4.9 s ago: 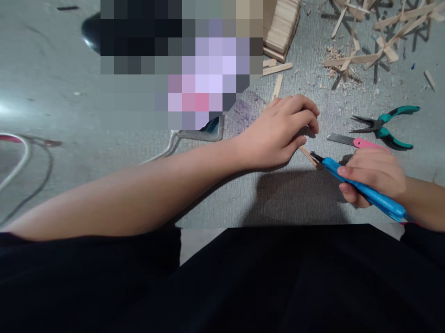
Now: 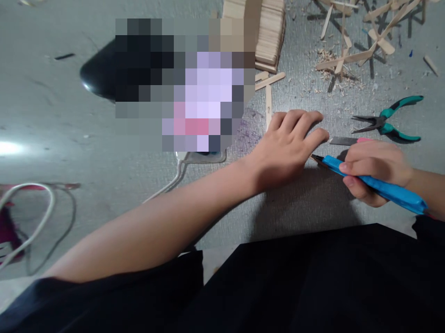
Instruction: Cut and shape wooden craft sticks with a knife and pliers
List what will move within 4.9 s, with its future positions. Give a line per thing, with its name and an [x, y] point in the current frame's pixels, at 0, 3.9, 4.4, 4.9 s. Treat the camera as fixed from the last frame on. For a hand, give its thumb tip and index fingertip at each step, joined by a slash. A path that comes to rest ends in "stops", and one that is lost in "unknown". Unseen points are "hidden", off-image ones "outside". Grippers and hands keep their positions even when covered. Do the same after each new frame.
blue utility knife: [371, 184] hidden [394, 172] [383, 166]
left hand: [307, 146]/[323, 139] [312, 165]/[323, 148] [319, 172]/[320, 139] [317, 165]/[322, 136]

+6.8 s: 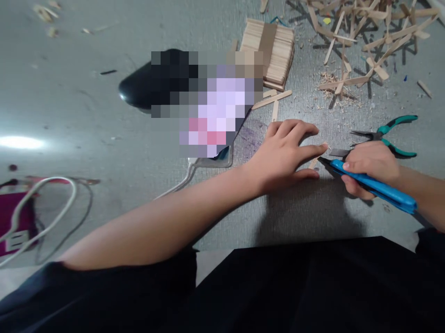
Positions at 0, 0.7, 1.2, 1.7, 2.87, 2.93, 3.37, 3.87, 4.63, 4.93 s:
blue utility knife: hidden [376, 182] [372, 184] [368, 187] [371, 185] [371, 184] [367, 189] [378, 185] [392, 149] [371, 153]
wooden craft stick: [316, 161] [314, 162] [313, 162] [312, 162] [312, 163] [312, 163] [312, 163] [307, 151] [320, 157] [321, 162]
left hand: [319, 178]/[325, 149] [320, 178]/[325, 149] [320, 178]/[325, 149] [317, 175]/[324, 150] [314, 174]/[323, 150] [315, 174]/[323, 150] [319, 178]/[324, 150] [322, 164]/[304, 142] [303, 152]/[308, 159] [305, 164]/[312, 176]

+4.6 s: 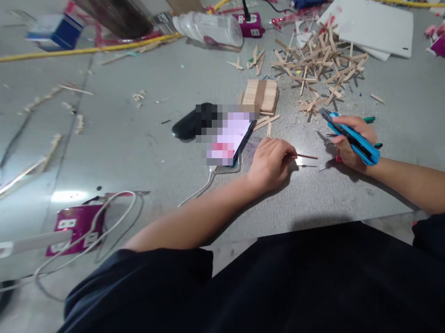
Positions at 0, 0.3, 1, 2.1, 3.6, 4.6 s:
blue utility knife: [352, 138] [337, 144] [340, 141] [329, 136] [319, 146] [319, 146]
wooden craft stick: [302, 155] [299, 155] [301, 160] [298, 142] [286, 137] [286, 138]
left hand: [289, 153]/[294, 158] [289, 159]/[293, 165] [300, 176]/[296, 161] [306, 157]/[298, 156] [289, 147]/[284, 157] [290, 149]/[284, 158]
right hand: [331, 140]/[331, 125] [316, 156]/[323, 140] [315, 157]/[330, 136] [325, 154]/[326, 140] [322, 151]/[307, 137] [323, 152]/[308, 137]

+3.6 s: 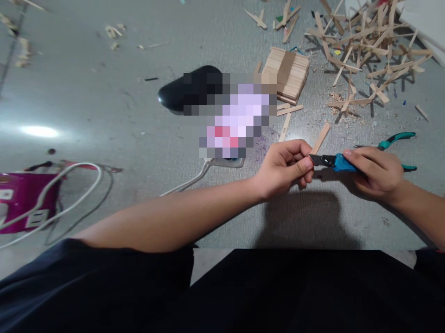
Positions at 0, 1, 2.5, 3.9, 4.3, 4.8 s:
wooden craft stick: [316, 146] [315, 147] [316, 162] [315, 152] stops
left hand: [322, 165]/[305, 166] [321, 166]/[305, 167] [332, 182]/[307, 182] [328, 171]/[305, 172] stops
right hand: [347, 167]/[342, 152] [349, 168]/[346, 154] [343, 175]/[336, 158] [349, 167]/[343, 153] stops

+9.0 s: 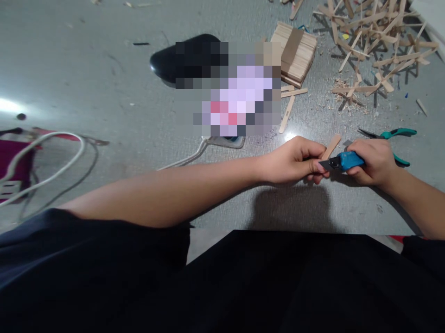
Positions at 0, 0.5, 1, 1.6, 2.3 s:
wooden craft stick: [326, 154] [325, 155] [326, 156] [327, 159] [326, 142]
left hand: [338, 177]/[322, 178] [348, 178]/[321, 180] [331, 176]/[318, 179] [316, 172]/[319, 180] [352, 169]/[327, 167]
right hand: [344, 172]/[345, 160] [345, 172]/[347, 160] [345, 172]/[349, 161] [346, 173]/[350, 163] [342, 168]/[347, 150]

